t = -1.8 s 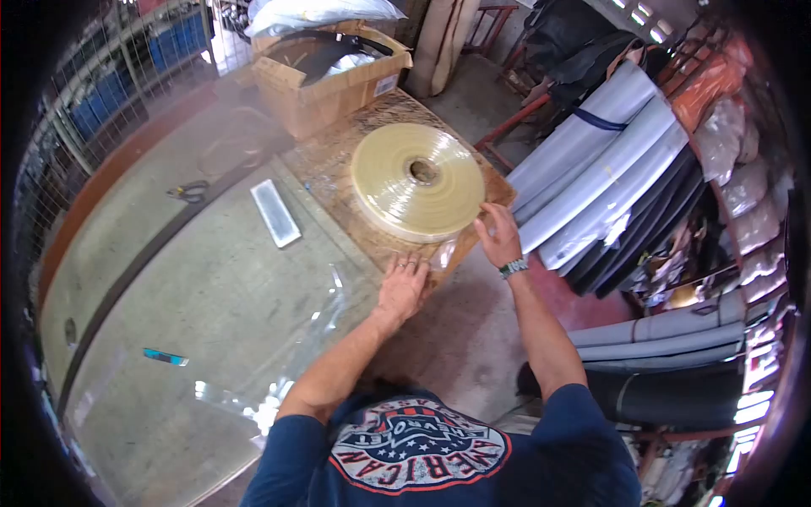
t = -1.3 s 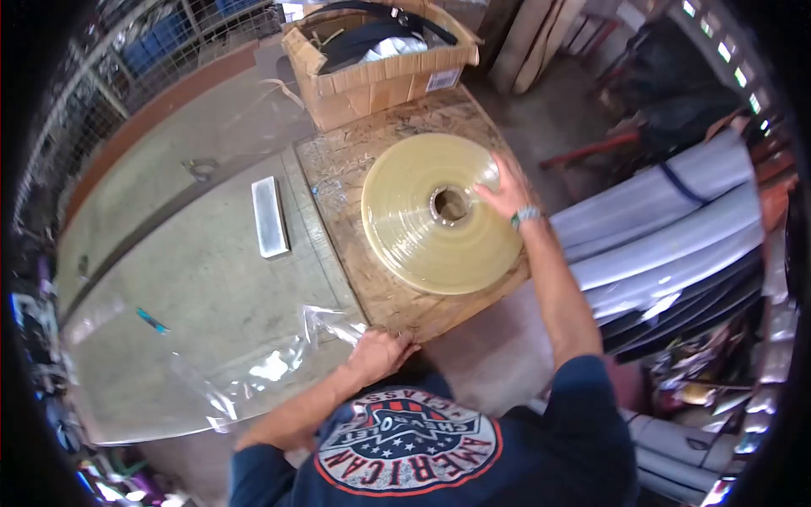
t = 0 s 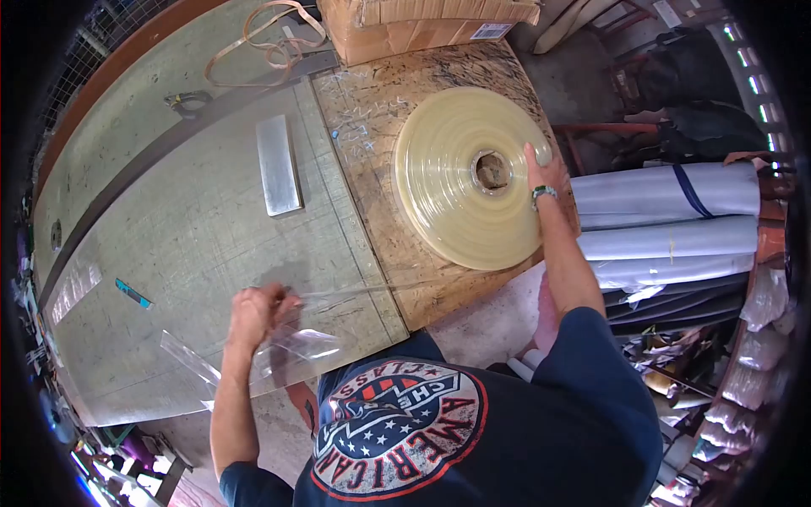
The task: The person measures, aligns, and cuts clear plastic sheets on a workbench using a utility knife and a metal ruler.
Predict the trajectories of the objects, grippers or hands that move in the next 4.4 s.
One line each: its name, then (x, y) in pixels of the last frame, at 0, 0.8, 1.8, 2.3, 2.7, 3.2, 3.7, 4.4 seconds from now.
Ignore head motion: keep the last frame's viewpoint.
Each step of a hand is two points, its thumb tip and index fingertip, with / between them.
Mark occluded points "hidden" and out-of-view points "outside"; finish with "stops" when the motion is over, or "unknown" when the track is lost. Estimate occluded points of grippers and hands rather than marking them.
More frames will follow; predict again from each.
clear plastic strip: (260, 355) (277, 348) (214, 369) (227, 347) (250, 340) (228, 359) (212, 358) (274, 339)
left hand: (296, 303)/(278, 302) (262, 335)/(246, 343) (162, 314)/(147, 291) (420, 287)/(409, 275) (371, 286)/(361, 286) (252, 286)/(240, 290) (178, 295)/(168, 289) (421, 285)/(404, 285)
right hand: (523, 147)/(556, 154) (457, 97)/(466, 85) (545, 175)/(558, 183) (450, 106)/(449, 83) (466, 101)/(472, 85) (527, 129)/(544, 127) (543, 185)/(559, 196) (472, 102)/(479, 81)

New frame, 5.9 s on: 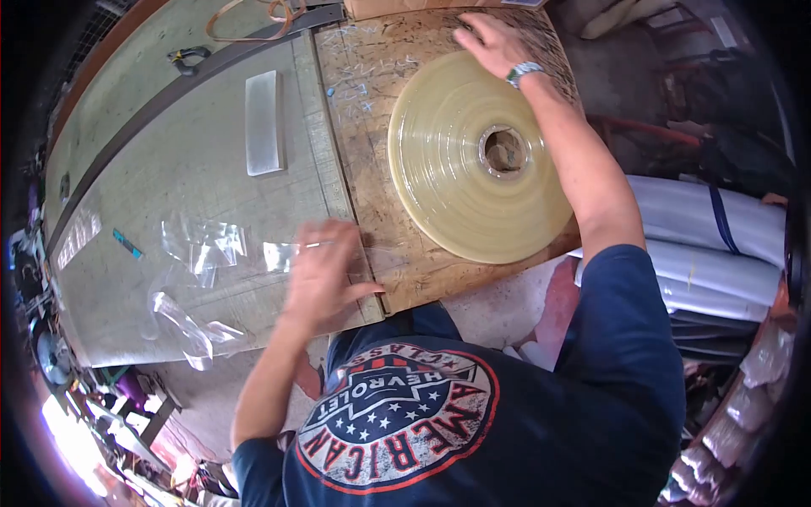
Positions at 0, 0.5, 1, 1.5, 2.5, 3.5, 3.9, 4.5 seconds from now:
clear plastic strip: (184, 311) (198, 312) (189, 311) (199, 314) (153, 346) (147, 313) (130, 317) (95, 355)
left hand: (380, 287)/(357, 238) (390, 270)/(374, 270) (296, 263)/(274, 267) (223, 277)/(199, 284) (147, 291)/(159, 283) (125, 319)/(125, 320) (90, 339)/(91, 339) (82, 356)/(83, 353)
right hand: (454, 38)/(465, 20) (444, 58)/(454, 54) (524, 65)/(528, 68) (567, 112)/(575, 116) (180, 301)/(182, 282) (120, 337)/(118, 303) (120, 357)/(123, 347) (103, 343)/(104, 340)

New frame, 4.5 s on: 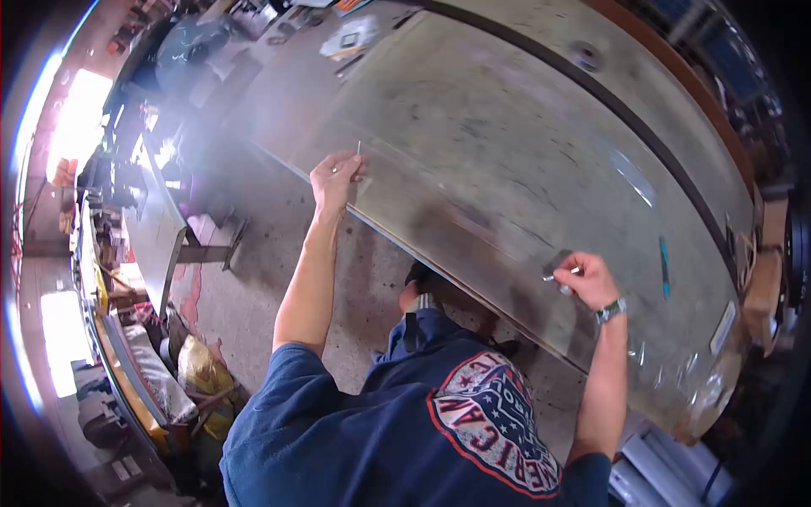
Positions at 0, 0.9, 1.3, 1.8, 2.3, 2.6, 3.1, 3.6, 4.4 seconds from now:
clear plastic strip: (463, 228) (371, 191) (375, 192) (375, 196) (432, 236) (448, 247) (453, 250) (450, 254) (468, 255)
left hand: (357, 155)/(356, 153) (305, 150)/(293, 141) (307, 153)/(296, 144) (307, 152)/(296, 142) (308, 151)/(297, 146) (310, 150)/(301, 145) (308, 150)/(299, 144) (521, 258)/(541, 246) (536, 297)/(555, 311)
right hand: (556, 271)/(559, 272) (494, 265)/(498, 267) (502, 276)/(505, 277) (506, 283)/(511, 284) (553, 316)/(558, 319) (556, 315)/(563, 321) (560, 316)/(575, 311) (558, 318)/(578, 309) (561, 315)/(592, 303)

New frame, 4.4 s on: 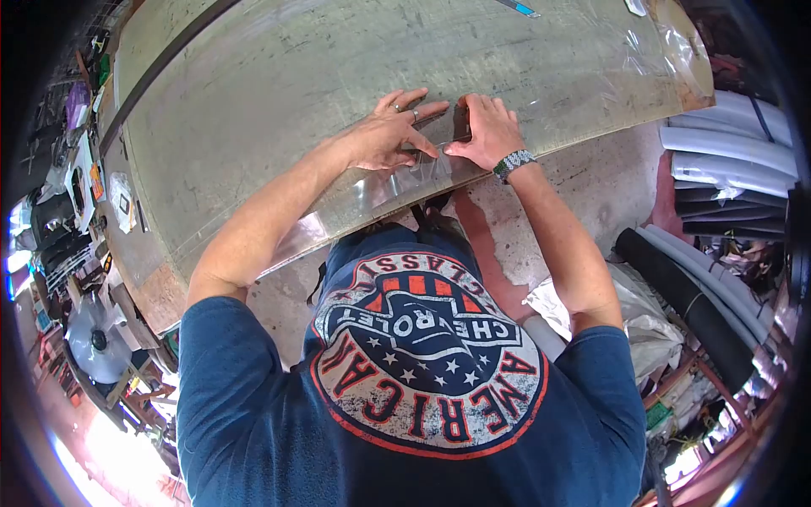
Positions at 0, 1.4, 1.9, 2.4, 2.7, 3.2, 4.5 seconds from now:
blue utility knife: (517, 6) (509, 7) (569, 60) (460, 187) (460, 189) (462, 189) (535, 196)
clear plastic strip: (317, 218) (348, 204) (334, 212) (332, 211) (328, 210) (328, 213) (334, 208)
right hand: (452, 146)/(465, 103) outside/(507, 1) (556, 38)/(542, 65) (442, 175)/(437, 165) (441, 177)/(435, 166) (441, 177)/(435, 165) (513, 179)/(518, 152)

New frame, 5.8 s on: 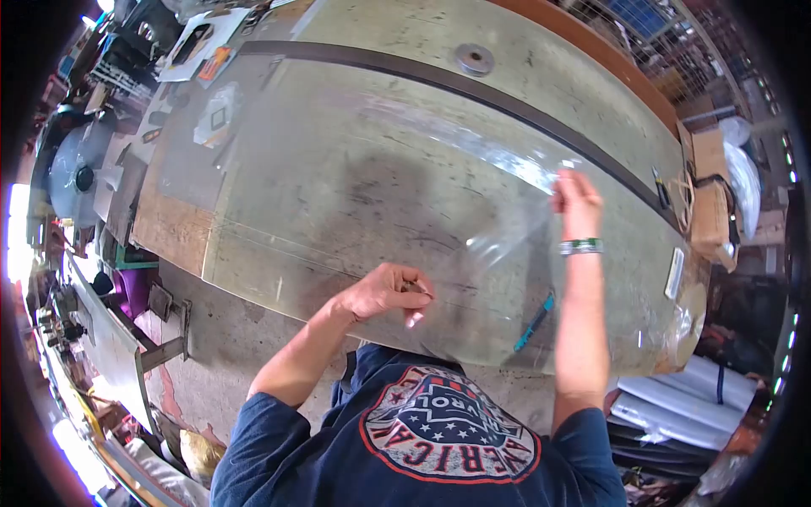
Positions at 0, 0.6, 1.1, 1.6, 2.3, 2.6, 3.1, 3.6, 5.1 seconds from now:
blue utility knife: (535, 322) (535, 322) (535, 322) (535, 322) (535, 322) (535, 322) (543, 314) (589, 304) (593, 274)
clear plastic strip: (488, 247) (440, 156) (453, 183) (451, 162) (449, 166) (455, 160) (477, 140) stops
clear plastic strip: (608, 349) (608, 349) (608, 349) (608, 349) (608, 349) (608, 349) (608, 349) (528, 332) (349, 295)
left hand: (428, 303)/(429, 302) (325, 88)/(317, 89) (354, 83)/(328, 71) (343, 73)/(334, 71) (329, 87)/(315, 73) (319, 87)/(310, 78) (363, 134)/(354, 119) (517, 336)/(529, 307) (225, 263)/(227, 253)
right hand: (562, 172)/(559, 176) (589, 173)/(589, 179) (589, 178)/(590, 181) (587, 171)/(587, 175) (581, 183)/(585, 188) (600, 211)/(603, 214) (538, 314)/(554, 315) (588, 305)/(590, 308) (376, 328)/(384, 278)

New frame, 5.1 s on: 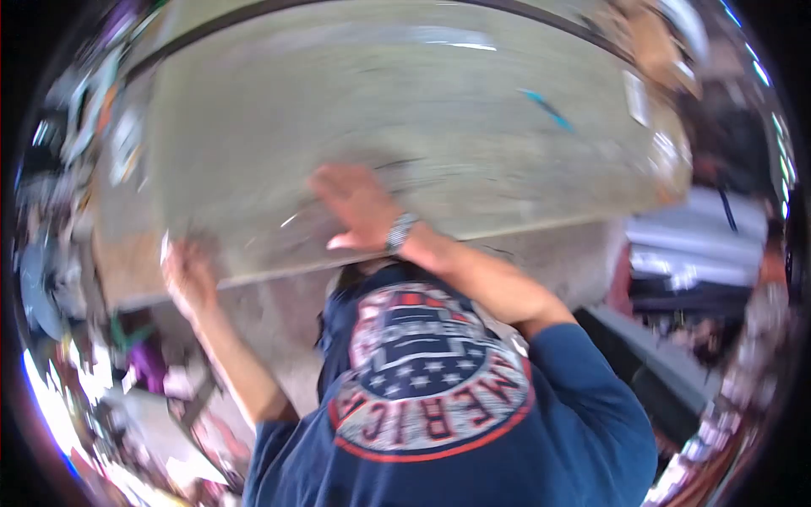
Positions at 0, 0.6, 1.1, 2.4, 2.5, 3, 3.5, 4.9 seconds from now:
clear plastic strip: (298, 222) (213, 276) (260, 260) (275, 255) (281, 253) (328, 239) (334, 239) (372, 231)
left hand: (175, 255)/(174, 245) (151, 282)/(153, 279) (170, 272)/(168, 274) (170, 266)/(167, 268) (168, 265)/(165, 267) (166, 263)/(166, 265) (166, 263)/(165, 266) (447, 214)/(466, 212)
right hand: (335, 238)/(314, 179) (296, 267)/(295, 255) (364, 252)/(363, 247) (419, 227)/(425, 226) (431, 223)/(437, 221) (475, 211)/(488, 211) (471, 210)/(490, 209) (474, 211)/(491, 192)

